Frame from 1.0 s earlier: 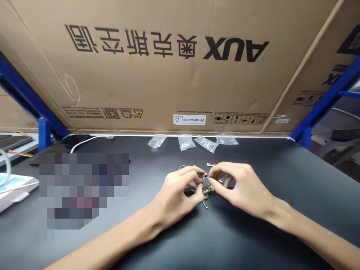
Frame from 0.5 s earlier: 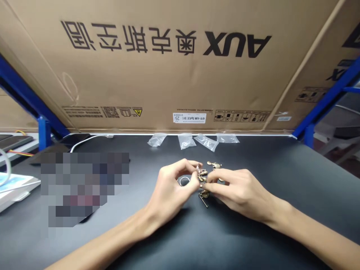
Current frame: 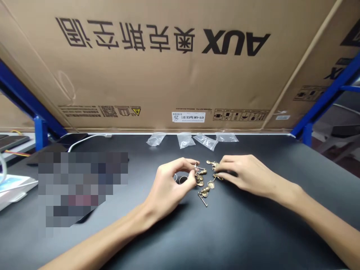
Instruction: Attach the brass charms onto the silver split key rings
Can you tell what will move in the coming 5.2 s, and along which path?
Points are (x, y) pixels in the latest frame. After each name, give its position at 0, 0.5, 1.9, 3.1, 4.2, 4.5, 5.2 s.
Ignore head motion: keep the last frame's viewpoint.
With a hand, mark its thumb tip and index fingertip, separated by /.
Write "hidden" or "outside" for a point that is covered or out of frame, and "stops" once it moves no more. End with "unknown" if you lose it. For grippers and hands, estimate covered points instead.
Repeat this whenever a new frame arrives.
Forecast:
silver split key ring: (197, 170) (198, 171) (202, 175) (206, 178) (202, 174) stops
left hand: (194, 173)/(196, 178) (195, 174)/(197, 178) (199, 180)/(202, 182) (203, 184)/(206, 189) (198, 175)/(202, 175) (196, 174)/(199, 175) (194, 170)/(192, 178)
right hand: (220, 174)/(215, 174) (220, 173)/(217, 172) (217, 180)/(207, 180) (211, 175)/(215, 182) (214, 178)/(211, 182) (213, 177)/(211, 180) (213, 181)/(208, 182)

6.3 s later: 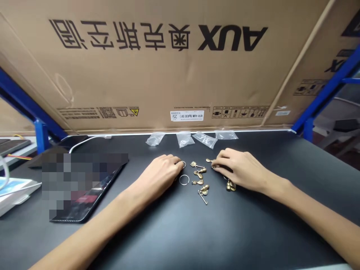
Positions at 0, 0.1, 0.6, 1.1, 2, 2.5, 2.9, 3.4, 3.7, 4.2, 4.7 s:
silver split key ring: hidden (182, 165) (197, 172) (203, 173) (202, 173) (201, 173) (195, 165) (195, 168) (196, 169) (201, 176) (202, 176)
brass gourd charm: hidden hidden hidden hidden hidden hidden (215, 163) (215, 163) (212, 164) (206, 181) (207, 177)
right hand: (217, 167)/(213, 166) (217, 167)/(214, 168) (212, 167)/(215, 171) (208, 174)/(207, 174) (208, 173)/(206, 176) (210, 178)/(201, 177) (220, 158)/(214, 156) (218, 164)/(217, 165) (215, 169)/(219, 170) (208, 183)/(214, 186) (208, 179)/(217, 184)

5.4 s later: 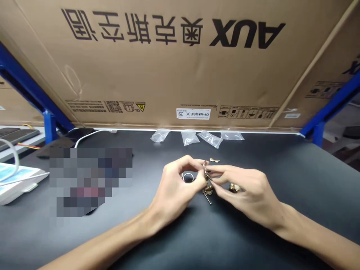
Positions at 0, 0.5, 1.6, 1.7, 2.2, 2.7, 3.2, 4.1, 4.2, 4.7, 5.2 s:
silver split key ring: (205, 170) (204, 164) (208, 172) (208, 173) (206, 170) (208, 172) (205, 169) (229, 161) (231, 164) hidden hidden
silver split key ring: hidden hidden hidden hidden hidden hidden hidden (178, 175) (177, 176) (199, 173) (209, 176)
curved brass charm: (214, 160) (215, 159) (210, 172) (211, 173) hidden hidden hidden hidden hidden hidden hidden
brass gourd charm: (209, 180) (206, 171) hidden hidden (207, 177) (210, 181) (205, 177) (226, 170) (224, 168) hidden hidden
flat oval brass charm: (205, 182) (205, 182) (205, 182) (205, 182) (205, 182) (205, 182) (205, 182) (205, 182) (205, 182) (205, 180) (211, 176)
left hand: (207, 172)/(206, 175) (206, 167)/(206, 172) (205, 178)/(207, 179) (205, 179)/(208, 181) (205, 172)/(211, 166) (205, 173)/(209, 174) (202, 167)/(203, 171) (175, 169)/(174, 172) (171, 170)/(170, 176) (196, 174)/(196, 177) (210, 178)/(214, 189)
right hand: (218, 184)/(217, 190) (221, 164)/(216, 161) (216, 171)/(214, 175) (217, 172)/(214, 176) (221, 174)/(216, 175) (219, 176)/(214, 177) (219, 178)/(214, 178) (230, 156)/(229, 161) (233, 153)/(231, 155) (210, 177)/(207, 173) (215, 173)/(213, 176)

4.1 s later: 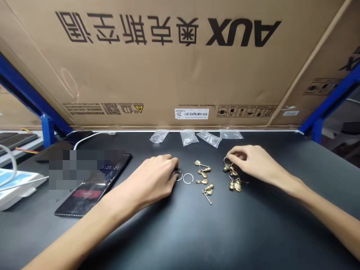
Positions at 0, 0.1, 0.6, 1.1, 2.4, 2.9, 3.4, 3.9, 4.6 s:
silver split key ring: (178, 175) (177, 176) (199, 173) (209, 176) (201, 169) (204, 174) (190, 158) (192, 160) (201, 169)
flat oval brass charm: (204, 181) (204, 181) (205, 181) (211, 176) (212, 169) (206, 178) hidden hidden hidden
left hand: (175, 170)/(173, 172) (171, 171)/(170, 177) (196, 174)/(195, 177) (210, 178)/(213, 189) (200, 179)/(201, 181) (206, 181)/(205, 185) (194, 160)/(193, 165) (194, 161)/(193, 167) (200, 173)/(201, 178)
right hand: (229, 155)/(229, 160) (233, 152)/(231, 154) (210, 177)/(206, 173) (215, 173)/(213, 175) (216, 171)/(214, 174) (211, 177)/(207, 178) (209, 179)/(203, 178) (210, 185)/(209, 188) (212, 170)/(211, 174)

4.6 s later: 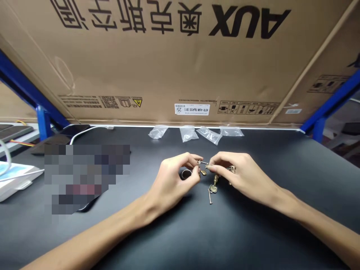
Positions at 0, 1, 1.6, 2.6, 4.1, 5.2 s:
silver split key ring: (200, 165) (205, 170) (202, 168) (193, 157) (207, 173) (207, 165)
brass gourd charm: (215, 180) hidden (209, 177) (196, 162) hidden hidden
brass key-shaped charm: (211, 194) (211, 194) (211, 194) (211, 194) (210, 175) (212, 169)
left hand: (199, 169)/(199, 174) (203, 176)/(203, 182) (201, 173)/(201, 178) (196, 159)/(192, 167) (205, 177)/(206, 184) (207, 167)/(211, 169)
right hand: (211, 166)/(210, 171) (210, 168)/(205, 167) (207, 170)/(201, 169) (219, 181)/(215, 182) (215, 173)/(211, 174) (208, 174)/(208, 169)

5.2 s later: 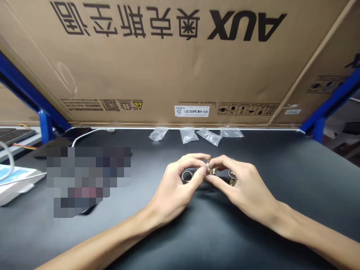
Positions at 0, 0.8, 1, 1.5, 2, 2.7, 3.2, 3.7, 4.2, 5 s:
silver split key ring: (207, 167) (202, 175) (204, 185) (207, 190) stops
silver split key ring: (187, 176) (187, 176) (187, 176) (187, 176) (194, 173) (202, 170) (203, 174) (187, 158) (190, 163) (196, 168)
left hand: (206, 169)/(211, 171) (203, 170)/(209, 172) (205, 176)/(208, 159) (184, 172)/(182, 175) (189, 177)/(185, 179) (205, 172)/(205, 180) (203, 178)/(205, 190) (189, 161)/(192, 165) (189, 168)/(194, 171) (194, 173)/(199, 176)
right hand: (208, 176)/(208, 171) (218, 173)/(208, 173) (218, 176)/(207, 179) (219, 187)/(212, 184) (207, 184)/(205, 178) (209, 163)/(205, 167) (209, 169)/(205, 173) (205, 163)/(202, 162) (208, 164)/(204, 166) (204, 169)/(200, 170)

